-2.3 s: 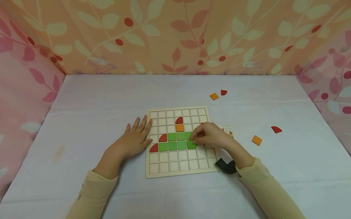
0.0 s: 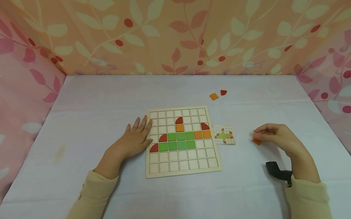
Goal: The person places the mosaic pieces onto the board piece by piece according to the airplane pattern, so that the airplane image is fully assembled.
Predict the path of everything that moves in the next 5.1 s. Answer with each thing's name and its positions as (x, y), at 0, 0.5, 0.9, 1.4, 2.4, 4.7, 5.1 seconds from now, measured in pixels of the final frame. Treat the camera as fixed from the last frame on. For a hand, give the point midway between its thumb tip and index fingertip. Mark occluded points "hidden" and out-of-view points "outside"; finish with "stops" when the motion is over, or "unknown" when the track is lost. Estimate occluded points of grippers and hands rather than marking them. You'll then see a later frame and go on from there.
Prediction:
orange square tile: (257, 141) (256, 140) (257, 140) (254, 137) (244, 141) (200, 144) (200, 144)
right hand: (256, 134) (256, 139) (256, 141) (255, 137) (243, 140) (201, 143) (201, 143)

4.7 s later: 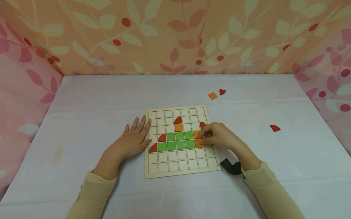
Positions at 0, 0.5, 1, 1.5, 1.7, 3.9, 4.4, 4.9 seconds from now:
red quarter-circle tile: (275, 128) (275, 128) (275, 128) (275, 128) (275, 128) hidden (269, 127) (258, 125)

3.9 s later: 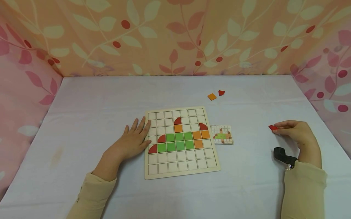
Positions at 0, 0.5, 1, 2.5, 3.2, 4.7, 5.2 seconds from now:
red quarter-circle tile: hidden (268, 128) (257, 126) (210, 141) (207, 143) stops

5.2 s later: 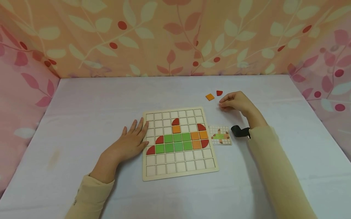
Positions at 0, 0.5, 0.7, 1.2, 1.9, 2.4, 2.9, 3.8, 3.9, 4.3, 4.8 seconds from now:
orange square tile: (210, 97) (210, 97) (209, 97) (209, 97) (212, 100) (207, 116) (189, 136) (179, 156) stops
right hand: (220, 104) (214, 97) (212, 96) (211, 96) (216, 99) (209, 115) (191, 136) (181, 156) (181, 156) (182, 155) (189, 143)

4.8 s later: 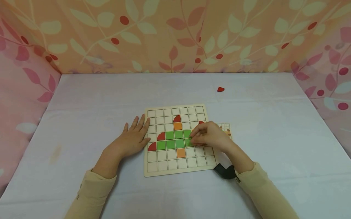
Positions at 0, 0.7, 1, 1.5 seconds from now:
right hand: (191, 141) (219, 106) (226, 96) (225, 90)

